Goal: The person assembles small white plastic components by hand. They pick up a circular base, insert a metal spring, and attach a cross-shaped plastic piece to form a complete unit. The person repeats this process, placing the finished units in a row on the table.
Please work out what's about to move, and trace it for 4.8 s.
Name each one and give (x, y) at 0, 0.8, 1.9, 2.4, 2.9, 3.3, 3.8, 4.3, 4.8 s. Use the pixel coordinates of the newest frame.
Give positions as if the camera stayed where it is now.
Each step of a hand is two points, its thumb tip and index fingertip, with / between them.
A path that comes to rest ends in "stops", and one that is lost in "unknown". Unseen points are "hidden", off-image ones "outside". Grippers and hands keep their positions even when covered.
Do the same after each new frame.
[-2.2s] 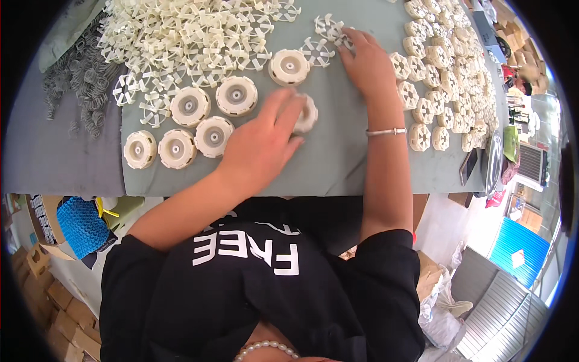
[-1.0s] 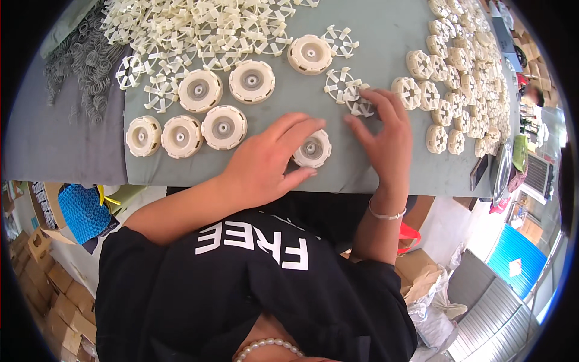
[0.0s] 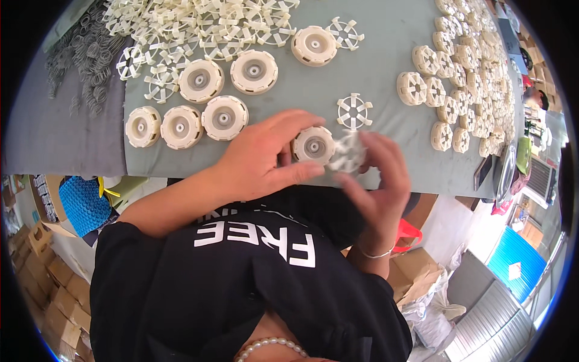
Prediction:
round white plastic base: (254, 71) (254, 71) (314, 141) (313, 139) (314, 142) (415, 93) hidden hidden hidden
white spoked plastic piece: (346, 152) (312, 153) hidden hidden hidden hidden hidden hidden hidden
white spoked plastic piece: (354, 112) (354, 112) (371, 126) (325, 145) (315, 141) (414, 91) hidden hidden hidden
bunch of metal springs: hidden hidden hidden hidden hidden hidden hidden (96, 80) (283, 98)
left hand: (310, 167)/(322, 125) (305, 166)/(318, 123) (303, 165)/(327, 117) (311, 159)/(316, 110) (301, 144)/(318, 106) (312, 154)/(318, 125) (322, 153)/(328, 134) (326, 161)/(330, 153) (261, 63)/(305, 78)
right hand: (340, 172)/(364, 134) (317, 174)/(327, 135) (376, 118)/(380, 100) (335, 167)/(336, 126) (313, 165)/(323, 123) (396, 118)/(420, 88) (137, 94)/(119, 93) (111, 82)/(88, 80) (317, 86)/(293, 47)

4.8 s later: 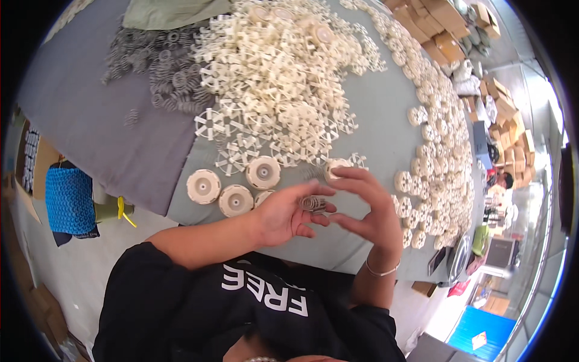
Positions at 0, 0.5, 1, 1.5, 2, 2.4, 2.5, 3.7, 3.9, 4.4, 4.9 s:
round white plastic base: hidden hidden hidden hidden hidden hidden hidden (330, 195) (327, 181) stops
round white plastic base: hidden hidden hidden (271, 5) (386, 83) (347, 228) (340, 221) (341, 239) stops
white spoked plastic piece: (357, 163) (357, 163) (357, 163) (357, 163) (357, 163) (357, 163) (357, 163) (357, 163) (357, 163) (357, 163) (379, 180)
bunch of metal springs: (313, 205) (325, 240) (326, 249) (333, 247) (330, 251) hidden hidden hidden hidden hidden (287, 243)
left hand: (306, 177)/(330, 195) (332, 251)/(336, 247) (334, 261)/(336, 255) (339, 256)/(337, 249) (336, 261)/(343, 257) (346, 84)/(348, 80) (332, 42)/(330, 35) (298, 253)/(308, 223) (301, 253)/(308, 232) (302, 241)/(307, 240) (290, 244)/(310, 232)
right hand: (339, 204)/(336, 179) (359, 116)/(362, 110) (312, 15)/outside (266, 13)/outside (372, 92)/(388, 70) (326, 232)/(348, 211) (322, 230)/(344, 209) (331, 226)/(352, 210) (321, 197)/(333, 183) (328, 187)/(336, 178) (379, 181)/(372, 178)

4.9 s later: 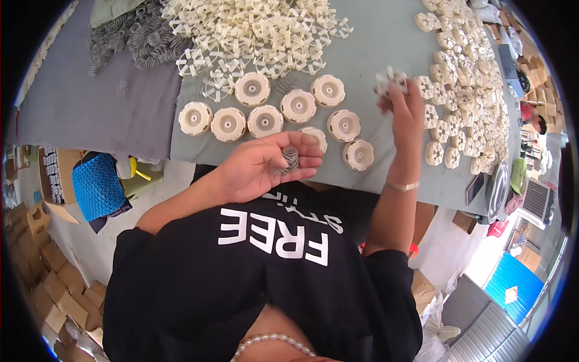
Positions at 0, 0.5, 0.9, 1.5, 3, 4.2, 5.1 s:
white spoked plastic piece: (391, 84) (391, 143) (391, 143) (391, 143) (391, 143) (362, 149) hidden
bunch of metal springs: (289, 158) (319, 174) (331, 172) (327, 172) hidden hidden (331, 175)
left hand: (290, 158)/(315, 144) (320, 146)/(337, 160) (327, 170)/(337, 162) (327, 170)/(335, 166) (325, 170)/(328, 177) (328, 185)/(352, 159) (318, 178)/(333, 165)
right hand: (390, 85)/(384, 83) (346, 170)/(365, 155) (338, 184)/(345, 171) (367, 182)/(374, 167) (346, 157)/(354, 152) (362, 164)/(381, 142) (342, 178)/(348, 171)

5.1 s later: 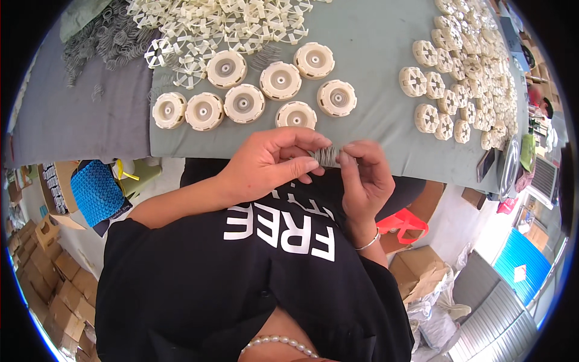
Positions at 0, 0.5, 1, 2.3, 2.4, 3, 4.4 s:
bunch of metal springs: (325, 157) (323, 159) (323, 155) (251, 206) (253, 203) (244, 158) hidden
left hand: (310, 162)/(326, 144) (312, 162)/(325, 154) (310, 140)/(317, 151) (252, 166)/(262, 171) (248, 163)/(257, 169) (234, 150)/(249, 154) (200, 16)/(241, 12)
right hand: (339, 159)/(344, 150) (329, 170)/(337, 167) (321, 168)/(329, 166) (266, 217)/(272, 219) (264, 219)/(269, 222) (296, 125)/(299, 107) (309, 90)/(302, 69)

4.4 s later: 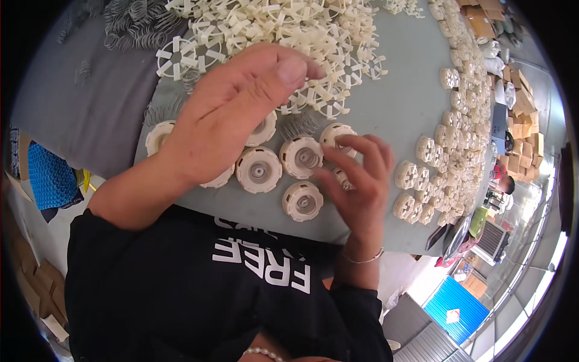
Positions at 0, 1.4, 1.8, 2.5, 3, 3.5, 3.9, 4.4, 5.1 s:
round white plastic base: (337, 139) (337, 139) (337, 139) (337, 139) (337, 139) (337, 139) (337, 139) (349, 142) (331, 211)
round white plastic base: (345, 177) (352, 202) (348, 198) hidden hidden hidden hidden hidden hidden
round white plastic base: (302, 201) (302, 201) (302, 201) (319, 191) (319, 209) (321, 213) (318, 206) hidden hidden
white spoked plastic piece: hidden (365, 211) (353, 201) hidden hidden hidden hidden hidden hidden
white spoked plastic piece: hidden (383, 182) (383, 182) (384, 179) (358, 196) (327, 216) (320, 208) hidden hidden
white spoked plastic piece: hidden hidden hidden hidden hidden hidden hidden (397, 158) (357, 167)
left hand: (285, 65)/(316, 73) (320, 212)/(352, 186) (319, 238)/(339, 225) (291, 211)/(320, 189) (302, 225)/(334, 192) (311, 230)/(331, 186) (308, 211)/(328, 179) (326, 161)/(355, 129) (309, 225)/(341, 195)
right hand: (323, 168)/(329, 150) (356, 226)/(377, 205) (346, 218)/(368, 194) (370, 183)/(385, 173) (353, 204)/(380, 189) (318, 231)/(336, 206) (313, 221)/(328, 193) (386, 157)/(409, 142) (347, 184)/(370, 162)

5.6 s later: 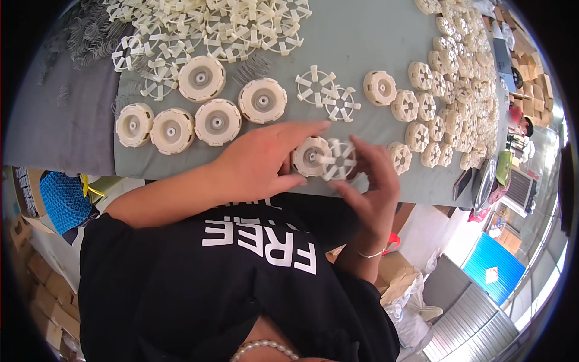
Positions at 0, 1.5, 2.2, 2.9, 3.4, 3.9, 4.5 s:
round white plastic base: (262, 100) (302, 155) (300, 155) hidden hidden hidden hidden
round white plastic base: (380, 88) (380, 88) (380, 88) (380, 88) (380, 88) (381, 88) (303, 142)
white spoked plastic piece: (342, 103) (352, 150) (304, 155) hidden hidden hidden hidden
metal coil spring: (252, 70) (252, 70) (252, 70) (252, 70) (296, 132) (292, 152) (329, 144)
left hand: (299, 181)/(324, 126) (287, 177)/(314, 128) (288, 173)/(312, 123) (220, 110)/(223, 94) (283, 155)/(299, 110) (295, 123)/(304, 135) (290, 178)/(304, 130)
right hand: (329, 182)/(353, 139) (357, 146)/(361, 131) (303, 178)/(315, 138) (314, 89)/(309, 66) (297, 148)/(319, 107) (397, 92)/(404, 78) (320, 157)/(332, 138)

